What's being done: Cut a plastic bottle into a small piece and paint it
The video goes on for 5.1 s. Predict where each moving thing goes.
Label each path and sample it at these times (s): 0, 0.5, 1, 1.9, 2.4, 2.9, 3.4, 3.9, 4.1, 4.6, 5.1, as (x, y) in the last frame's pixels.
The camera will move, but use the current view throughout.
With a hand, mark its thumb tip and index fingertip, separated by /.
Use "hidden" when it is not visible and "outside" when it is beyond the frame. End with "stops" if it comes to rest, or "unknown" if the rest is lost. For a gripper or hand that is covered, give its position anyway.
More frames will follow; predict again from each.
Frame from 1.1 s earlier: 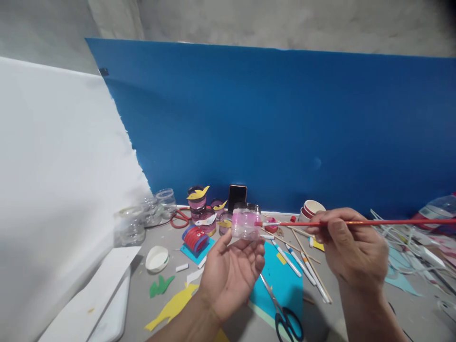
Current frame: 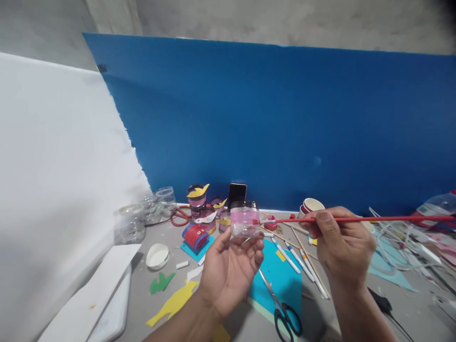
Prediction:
long red paintbrush: (349, 219) (352, 227) (351, 224) (368, 221) (363, 210) (353, 221) (354, 219) (342, 212) (342, 216) (336, 211) (332, 212)
left hand: (235, 228)/(252, 228) (236, 227)/(252, 228) (237, 228)/(249, 227) (237, 229)/(243, 225) (237, 226)/(246, 221) (233, 224)/(243, 222) (235, 224)/(247, 224) (235, 226)/(252, 226) stops
right hand: (318, 212)/(312, 219) (325, 215)/(318, 222) (320, 214)/(315, 221) (326, 212)/(319, 222) (339, 202)/(331, 204) (312, 216)/(309, 219) (311, 210)/(306, 213) (316, 206)/(309, 210) (312, 209)/(307, 213) (315, 202)/(307, 209) (311, 206)/(306, 211)

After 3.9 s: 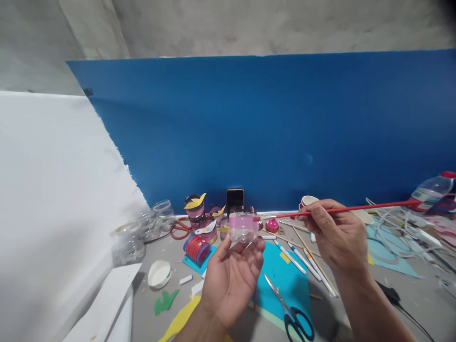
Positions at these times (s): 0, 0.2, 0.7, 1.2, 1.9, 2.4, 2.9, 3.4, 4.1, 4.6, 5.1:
clear plastic bottle piece with pink band: (244, 227) (245, 226) (246, 228) (242, 228) (237, 232) (236, 220) (231, 218) (236, 221) (236, 222) (236, 223) (239, 225)
long red paintbrush: (335, 210) (335, 214) (329, 209) (325, 210) (328, 206) (340, 201) (339, 209) (332, 216) (326, 215) (324, 212) (321, 213)
left hand: (234, 234)/(251, 233) (234, 234)/(251, 233) (238, 234)/(251, 233) (237, 238)/(252, 236) (237, 239)/(251, 236) (225, 229)/(235, 223) (220, 228)/(235, 223) (228, 231)/(236, 226) (228, 231)/(242, 227) (227, 232)/(244, 230) (229, 233)/(247, 233)
right hand: (309, 206)/(304, 211) (305, 210)/(302, 213) (308, 202)/(302, 210) (304, 207)/(301, 212) (326, 197)/(321, 209) (338, 192)/(328, 205) (325, 204)/(317, 205) (304, 212)/(302, 217) (301, 211)/(299, 218) (305, 207)/(301, 214) (305, 208)/(302, 215)

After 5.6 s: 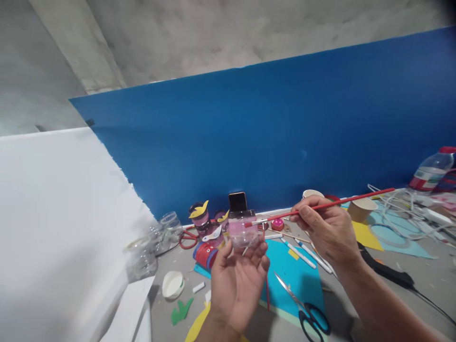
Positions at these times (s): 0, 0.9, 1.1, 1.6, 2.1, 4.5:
long red paintbrush: (321, 207) (324, 202) (323, 202) (323, 206) (332, 200) (316, 189)
right hand: (297, 206)/(296, 211) (304, 199)/(302, 206) (303, 199)/(302, 207) (297, 205)/(297, 213) (305, 198)/(306, 207) (298, 189)/(297, 195)

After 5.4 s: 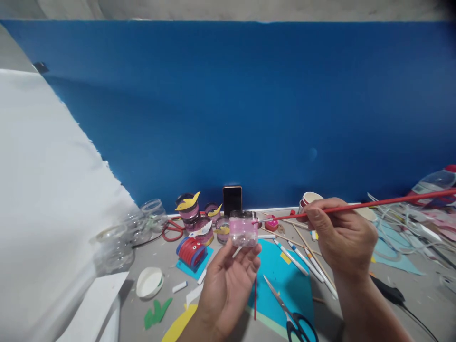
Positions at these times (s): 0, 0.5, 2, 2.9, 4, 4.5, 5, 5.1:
long red paintbrush: (349, 207) (351, 207) (297, 199) hidden (357, 206) (360, 206) (366, 206) (367, 207)
right hand: (305, 206)/(305, 211) (301, 209)/(301, 217) (283, 204)/(287, 200) unknown

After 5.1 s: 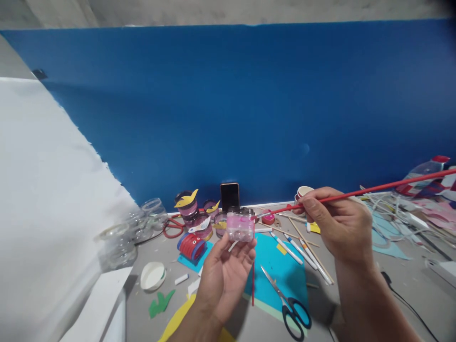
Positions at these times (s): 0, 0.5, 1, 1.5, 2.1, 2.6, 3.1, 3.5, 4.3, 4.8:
clear plastic bottle piece with pink band: (241, 225) (241, 226) (243, 228) (244, 229) stops
long red paintbrush: (347, 195) (351, 199) (354, 205) (357, 211) (359, 216) (361, 217) (363, 212) (363, 212) (368, 217) (370, 212)
left hand: (230, 232)/(237, 231) (233, 234)/(238, 232) (234, 234)/(239, 231) (235, 236)/(239, 234) (235, 235)/(239, 232) (234, 235)/(241, 233) (233, 235)/(240, 232) (233, 235)/(242, 234) (237, 238)/(243, 237) (237, 237)/(238, 235)
right hand: (303, 198)/(301, 206) (299, 204)/(296, 213) (298, 208)/(297, 215) (297, 212)/(295, 218) (297, 217)/(296, 226) (304, 216)/(304, 221) (307, 213)/(307, 218) (307, 214)/(305, 218) (305, 219)/(306, 223) (310, 213)/(309, 218)

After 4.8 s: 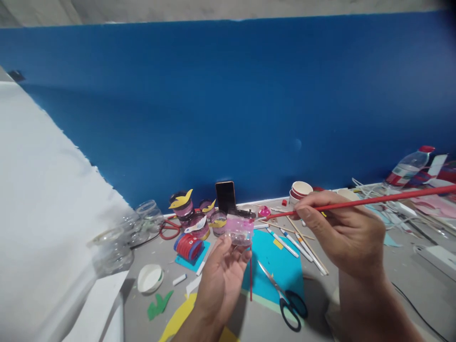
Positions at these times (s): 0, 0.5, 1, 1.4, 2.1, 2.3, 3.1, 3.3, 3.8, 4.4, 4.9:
long red paintbrush: (352, 203) (356, 203) (360, 201) (363, 199) (362, 196) (364, 198) (357, 200) (353, 201) (351, 204) (347, 207) (347, 208)
left hand: (230, 235)/(231, 233) (230, 234)/(235, 232) (229, 235)/(238, 236) (230, 236)/(240, 237) (230, 237)/(245, 239) (229, 237)/(245, 240) (231, 238)/(246, 240) (231, 237)/(245, 239) (231, 235)/(240, 238) stops

